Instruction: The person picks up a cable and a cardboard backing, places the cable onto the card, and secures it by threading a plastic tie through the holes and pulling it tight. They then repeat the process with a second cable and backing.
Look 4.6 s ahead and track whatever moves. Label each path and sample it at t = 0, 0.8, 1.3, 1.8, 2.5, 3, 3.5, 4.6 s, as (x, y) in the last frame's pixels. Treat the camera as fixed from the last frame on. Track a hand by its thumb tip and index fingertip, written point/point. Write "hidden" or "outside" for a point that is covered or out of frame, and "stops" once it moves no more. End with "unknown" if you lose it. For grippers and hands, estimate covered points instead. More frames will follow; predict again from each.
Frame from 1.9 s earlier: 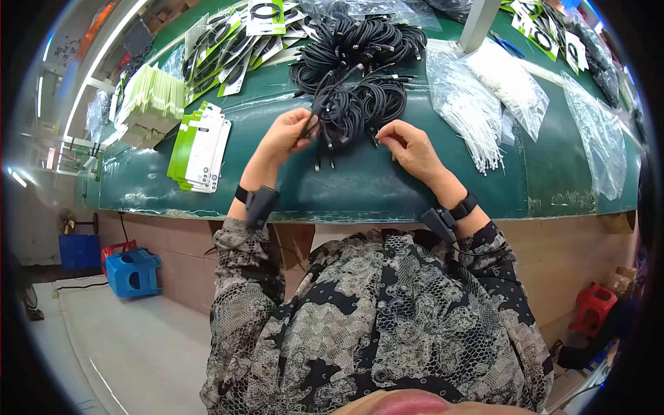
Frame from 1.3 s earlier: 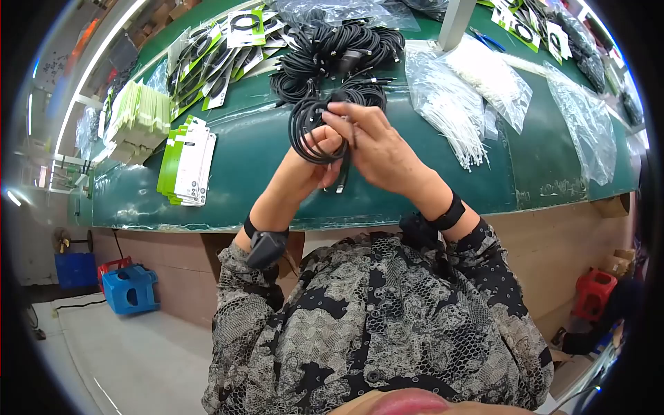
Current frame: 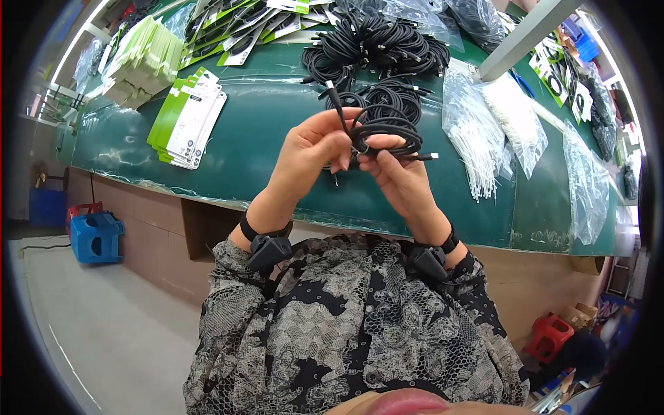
coiled black USB cable: (386, 139) (365, 131) (359, 130) (371, 110) (374, 116) (371, 120) (374, 122) (362, 120)
green and white backing card: (196, 126) (194, 113) (215, 89) (338, 107) (355, 118) (344, 121) (350, 123) (346, 126)
left hand: (346, 127)/(356, 121) (211, 102)/(186, 83) (185, 84)/(179, 82) (309, 97)/(318, 93) (355, 130)/(355, 127) (356, 134)/(354, 126) (355, 137)/(350, 125) (350, 136)/(346, 126)
right hand: (384, 152)/(368, 138) (392, 137)/(375, 121) (373, 145)/(360, 121) (386, 134)/(377, 131) (379, 154)/(396, 128) (378, 158)/(381, 147) (380, 164)/(374, 159) (388, 171)/(381, 150)

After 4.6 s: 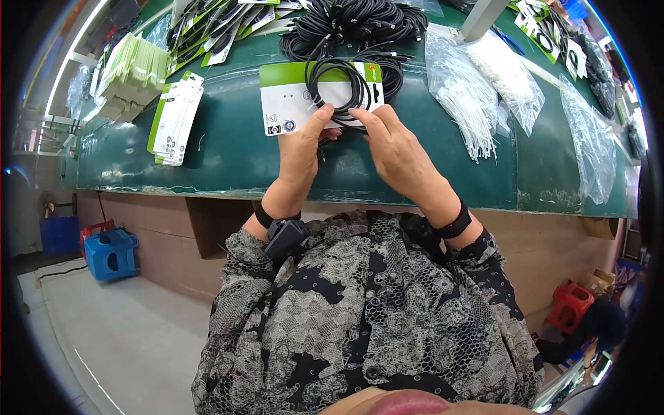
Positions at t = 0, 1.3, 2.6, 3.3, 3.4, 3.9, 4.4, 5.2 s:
coiled black USB cable: (337, 89) (350, 104) (371, 80) (373, 77) (373, 78) hidden hidden (375, 70)
green and white backing card: (322, 98) (359, 114) (393, 94) (396, 92) (395, 89) (348, 60) (349, 62) (407, 100)
white zip tie: hidden hidden hidden (397, 131) (394, 130) (378, 114) (379, 117) hidden
left hand: (328, 107)/(324, 99) (349, 128)/(352, 109) (361, 94)/(366, 89) (363, 88)/(371, 94) (358, 88)/(370, 93) (343, 80)/(359, 74) (342, 82)/(358, 75) (358, 89)/(381, 90)
right hand: (371, 136)/(359, 115) (385, 132)/(364, 117) (439, 142)/(440, 135) (408, 141)/(412, 136) (409, 140)/(412, 136) (407, 131)/(416, 134) (405, 131)/(416, 135) (412, 124)/(410, 102)

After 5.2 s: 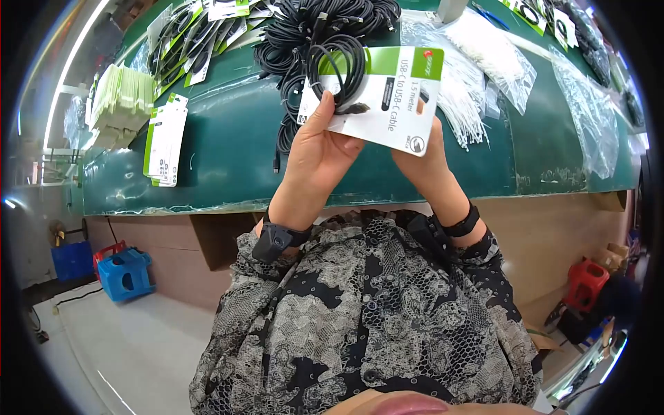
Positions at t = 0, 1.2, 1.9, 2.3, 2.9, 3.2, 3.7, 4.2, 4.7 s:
coiled black USB cable: (337, 71) (338, 65) (363, 85) (369, 85) (428, 118) (458, 128) (478, 144) (473, 149) (373, 96)
green and white backing card: (373, 96) (355, 86) (357, 94) (352, 93) (386, 134) (398, 138) (406, 161) (402, 164) (345, 102)
white zip tie: hidden (348, 136) (371, 150) (368, 143) hidden hidden hidden hidden (386, 129)
left hand: (322, 92)/(346, 89) (339, 90)/(335, 79) (354, 118)/(342, 96) (352, 122)/(341, 98) (377, 150)/(374, 128) (380, 158)/(379, 131) (371, 171)/(381, 158) (366, 170)/(374, 159) (355, 135)/(342, 115)
right hand: (383, 121)/(375, 98) (381, 138)/(382, 113) (379, 130)/(374, 117) (386, 132)/(378, 129) (381, 145)/(379, 138) (376, 153)/(377, 137) (383, 183)/(372, 158) (384, 188)/(372, 157) (383, 133)/(394, 113)

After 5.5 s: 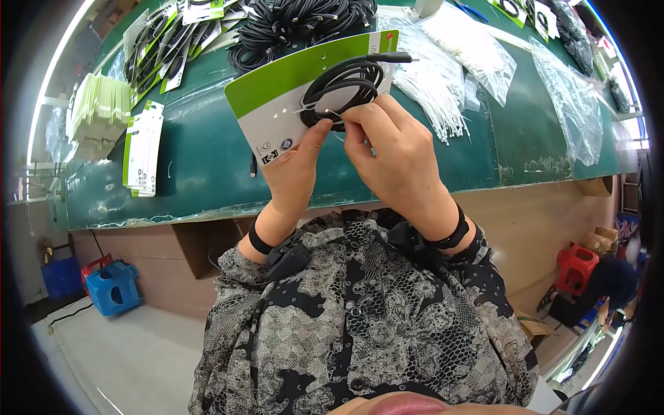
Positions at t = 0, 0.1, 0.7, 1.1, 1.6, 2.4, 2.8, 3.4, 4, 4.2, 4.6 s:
coiled black USB cable: (342, 93) (344, 94) (328, 85) (342, 99) (329, 99) (329, 172) (328, 137) (333, 143) (333, 154) (341, 149) (346, 145)
green and white backing card: (309, 95) (311, 97) (313, 92) (335, 102) (322, 103) (328, 172) (323, 142) (326, 145) (326, 149) (334, 142) (329, 144)
white zip tie: (334, 114) (335, 115) (326, 120) (336, 139) (327, 140) (357, 183) (352, 132) hidden hidden hidden (344, 123)
left hand: (327, 123)/(311, 106) (329, 124)/(312, 108) (313, 114)/(306, 104) (318, 133)/(320, 117) (308, 138)/(302, 108) (303, 151)/(324, 136) (296, 119)/(315, 115) (293, 127)/(321, 130) (290, 131)/(318, 125) (297, 133)/(323, 133) (320, 151)/(318, 136)
right hand: (357, 123)/(354, 118) (358, 125)/(355, 118) (381, 109)/(382, 101) (350, 124)/(349, 105) (332, 131)/(334, 99) (344, 123)/(333, 139) (359, 139)/(361, 125) (333, 161)/(340, 156) (331, 174)/(339, 165) (333, 172)/(338, 161) (354, 170)/(352, 161)

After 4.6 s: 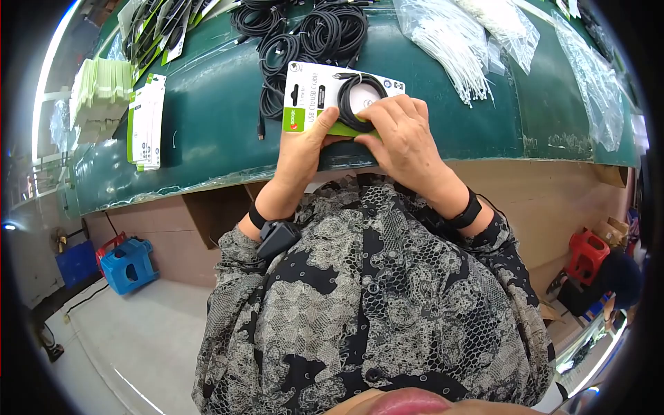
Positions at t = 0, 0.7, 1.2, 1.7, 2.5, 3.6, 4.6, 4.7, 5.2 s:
coiled black USB cable: (362, 102) (372, 105) (366, 111) (358, 90) (373, 58) hidden (351, 23) (349, 26) (349, 30)
green and white backing card: (342, 101) (353, 105) (345, 110) (341, 97) (358, 64) (312, 7) (330, 31) (325, 33) (326, 38)
white zip tie: (359, 79) (371, 81) (359, 75) (347, 68) (365, 34) (351, 11) outside outside (333, 2)
white zip tie: hidden hidden hidden hidden hidden (335, 52) (355, 85) (353, 90) (367, 84)
left hand: (333, 108)/(331, 94) (354, 123)/(343, 99) (354, 124)/(341, 101) (336, 115)/(333, 98) (347, 72)/(336, 54) (294, 37)/(320, 27) (321, 52)/(308, 35) (320, 56)/(300, 38) (327, 65)/(302, 44)
right hand: (370, 129)/(368, 119) (387, 88)/(387, 74) (376, 90)/(372, 77) (368, 122)/(356, 115) (479, 64)/(482, 60) (373, 65)/(373, 60) (393, 70)/(396, 50) (413, 87)/(410, 65) (375, 85)/(355, 71)

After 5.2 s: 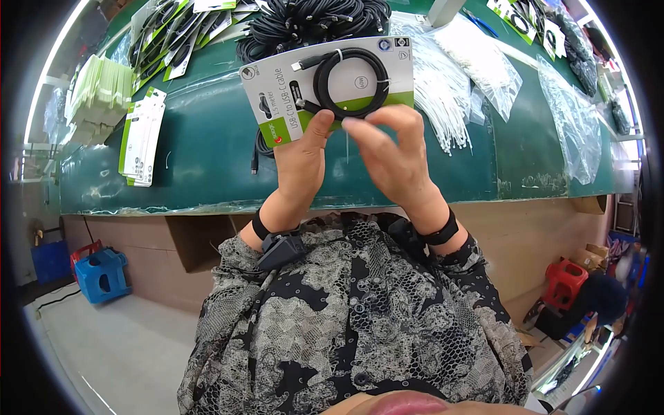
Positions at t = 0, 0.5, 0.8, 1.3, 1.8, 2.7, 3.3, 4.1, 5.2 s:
green and white backing card: (329, 89) (363, 157) (371, 161) (387, 175) (395, 187) (393, 193) (385, 186) (318, 93) (313, 79)
white zip tie: (340, 55) (352, 85) (354, 86) (350, 101) hidden hidden (362, 100) (349, 63) (335, 48)
white zip tie: (361, 136) (375, 131) (384, 129) (396, 141) (403, 154) (400, 144) (399, 133) (360, 133) (348, 126)
left hand: (327, 115)/(307, 91) (354, 160)/(351, 135) (353, 165)/(355, 139) (364, 179)/(364, 158) (363, 187)/(370, 168) (364, 195)/(378, 178) (358, 184)/(373, 168) (321, 124)/(291, 91) (313, 111)/(288, 79)
right hand: (368, 137)/(353, 125) (372, 157)/(366, 150) (370, 157)/(364, 150) (392, 187)/(379, 159) (359, 201)/(337, 185) (349, 212)/(329, 189) (362, 189)/(350, 177) (378, 134)/(382, 124) (367, 117)/(363, 100)

